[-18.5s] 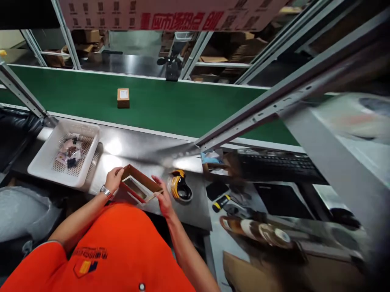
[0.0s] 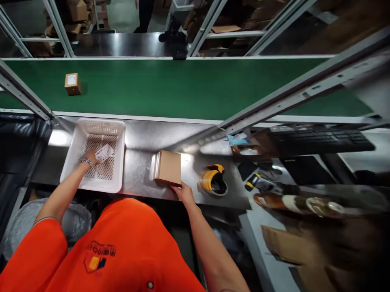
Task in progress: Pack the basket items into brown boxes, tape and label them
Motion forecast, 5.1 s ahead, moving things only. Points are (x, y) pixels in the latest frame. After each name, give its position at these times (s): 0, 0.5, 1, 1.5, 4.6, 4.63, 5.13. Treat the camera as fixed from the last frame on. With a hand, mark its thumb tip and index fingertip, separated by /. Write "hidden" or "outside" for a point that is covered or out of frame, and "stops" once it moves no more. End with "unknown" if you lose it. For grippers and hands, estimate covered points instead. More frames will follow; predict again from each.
white shipping label: hidden (114, 150) (174, 195) (221, 220) (244, 251) (245, 250) (177, 168)
right hand: (169, 184)/(170, 182) (182, 175)/(182, 173) (184, 201)/(181, 199) (250, 256)/(226, 239) (269, 269)/(256, 257) (252, 256)/(238, 243) (175, 176)/(181, 181)

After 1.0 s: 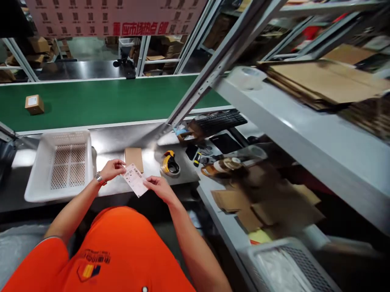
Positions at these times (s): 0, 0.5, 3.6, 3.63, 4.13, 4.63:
white shipping label: (135, 179) (171, 189) (193, 210) (193, 209) (139, 160) (136, 162)
left hand: (130, 173)/(125, 168) (177, 205)/(172, 203) (181, 202)/(183, 203) (179, 201)/(183, 202) (131, 179)/(136, 183) (119, 178)/(122, 180)
right hand: (141, 181)/(143, 182) (189, 207)/(178, 204) (209, 217)/(204, 214) (197, 211)/(191, 207) (138, 167)/(144, 170) (138, 167)/(141, 170)

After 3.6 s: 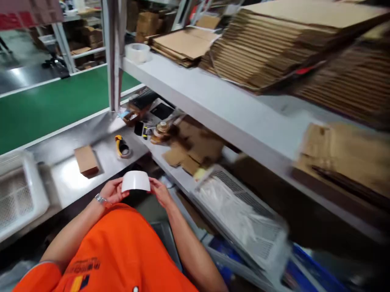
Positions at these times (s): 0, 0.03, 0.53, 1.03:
white shipping label: (136, 181) (135, 180) (86, 159) (89, 161)
left hand: (124, 179)/(126, 179) (123, 179)/(126, 179) (83, 180)/(87, 181) (70, 184)/(73, 185)
right hand: (148, 180)/(148, 179) (137, 180)/(137, 178) (87, 165)/(94, 166) (92, 165)/(96, 166)

